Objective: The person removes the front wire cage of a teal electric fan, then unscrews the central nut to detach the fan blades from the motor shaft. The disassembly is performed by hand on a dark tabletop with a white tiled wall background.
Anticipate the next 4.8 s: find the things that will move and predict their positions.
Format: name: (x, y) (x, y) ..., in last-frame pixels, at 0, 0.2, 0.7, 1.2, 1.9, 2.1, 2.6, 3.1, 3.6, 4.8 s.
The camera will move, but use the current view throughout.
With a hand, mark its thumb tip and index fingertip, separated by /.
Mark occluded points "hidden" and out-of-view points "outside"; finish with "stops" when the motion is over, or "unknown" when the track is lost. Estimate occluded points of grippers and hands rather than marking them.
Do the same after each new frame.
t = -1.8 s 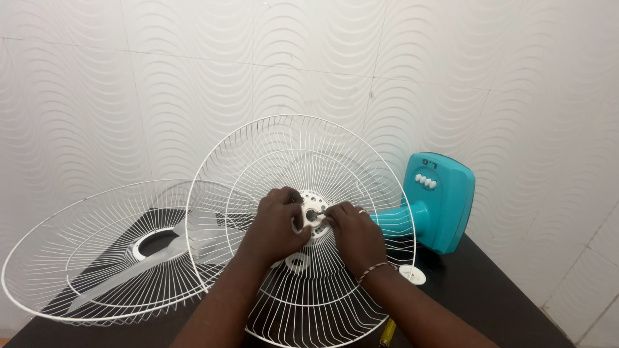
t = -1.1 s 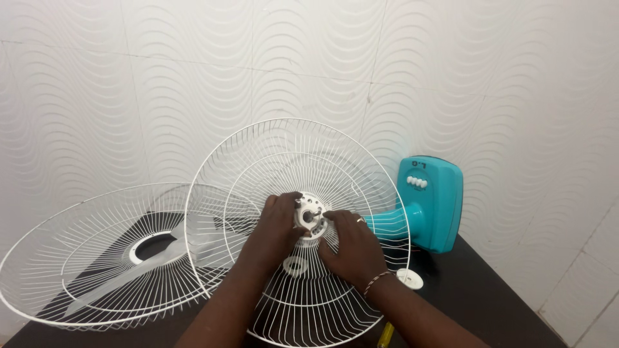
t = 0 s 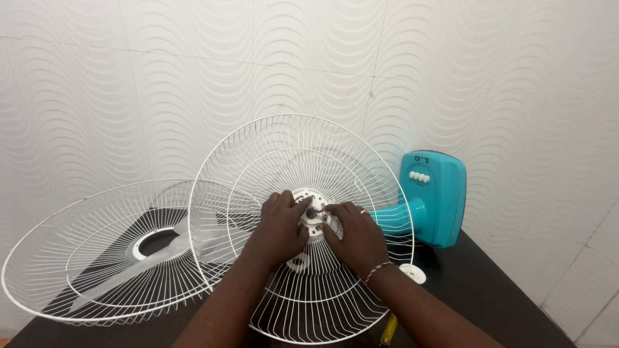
white wire rear fan guard with perforated hub: (309, 214) (309, 214) (308, 214) (308, 214) (308, 226) stops
white plastic ring nut: (311, 214) (312, 213) (311, 212) (310, 213) (309, 228) (311, 231) (305, 232) (213, 214) (179, 248) (150, 275)
left hand: (303, 230)/(308, 201) (302, 225)/(305, 197) (301, 225)/(310, 195) (307, 231)/(302, 198) (316, 249)/(298, 221) (316, 252)/(296, 226) (309, 253)/(295, 226) (221, 227)/(205, 218) (185, 246)/(165, 239) (200, 243)/(201, 256)
right hand: (323, 226)/(327, 211) (326, 224)/(328, 213) (325, 222)/(328, 215) (322, 227)/(330, 215) (321, 247)/(328, 227) (323, 248)/(330, 226) (324, 248)/(330, 229) (322, 259)/(328, 231) (323, 259)/(328, 230) (320, 263)/(326, 233)

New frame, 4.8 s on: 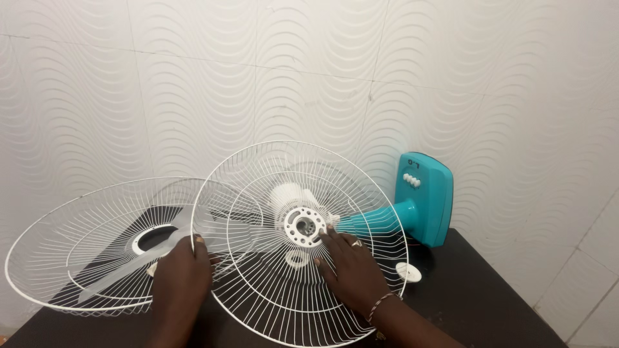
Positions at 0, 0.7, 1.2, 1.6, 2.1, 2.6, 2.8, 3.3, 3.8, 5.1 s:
white wire rear fan guard with perforated hub: (305, 227) (304, 228) (306, 230) (309, 233) (312, 237) (319, 244) (320, 245) (323, 245) (325, 248) (333, 255)
left hand: (200, 240)/(200, 253) (197, 240)/(196, 245) (209, 250)/(199, 250) (212, 257)/(196, 262) (211, 260)/(202, 269) (214, 263)/(201, 269) (220, 258)/(205, 271) (217, 262)/(205, 285) (223, 255)/(211, 246) (228, 250)/(225, 243)
right hand: (317, 262)/(323, 232) (354, 247)/(370, 218) (402, 244)/(405, 233) (407, 239)/(405, 234) (413, 237)/(411, 233) (418, 244)/(415, 238) (417, 248)/(413, 237) (418, 231)/(407, 235) (414, 233)/(404, 235) (401, 235)/(414, 222)

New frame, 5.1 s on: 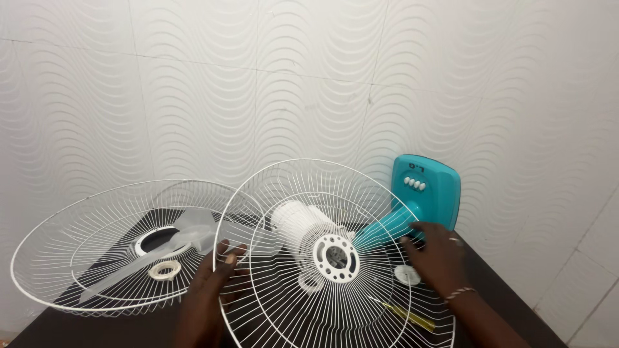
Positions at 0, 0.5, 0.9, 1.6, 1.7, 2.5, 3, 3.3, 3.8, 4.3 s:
white wire rear fan guard with perforated hub: (336, 258) (336, 259) (337, 259) (353, 267) (354, 268) (186, 232) stops
yellow screwdriver: (405, 315) (405, 315) (405, 315) (405, 315) (405, 315) (405, 315) (405, 315) (405, 315) (395, 292) (361, 261)
left hand: (231, 252)/(228, 246) (221, 271)/(226, 259) (221, 282)/(226, 270) (231, 280)/(237, 268) (231, 280)/(237, 268) (124, 286)/(151, 264) (157, 251)/(207, 293) (247, 279)/(259, 305) (311, 268)/(304, 239) (328, 282)/(327, 235)
right hand: (403, 238)/(416, 226) (448, 261)/(441, 266) (441, 276)/(433, 272) (459, 272)/(447, 270) (459, 271)/(449, 269) (482, 280)/(463, 282) (485, 318)/(478, 325) (418, 309)/(419, 295) (402, 303)/(404, 295) (362, 275)/(365, 262)

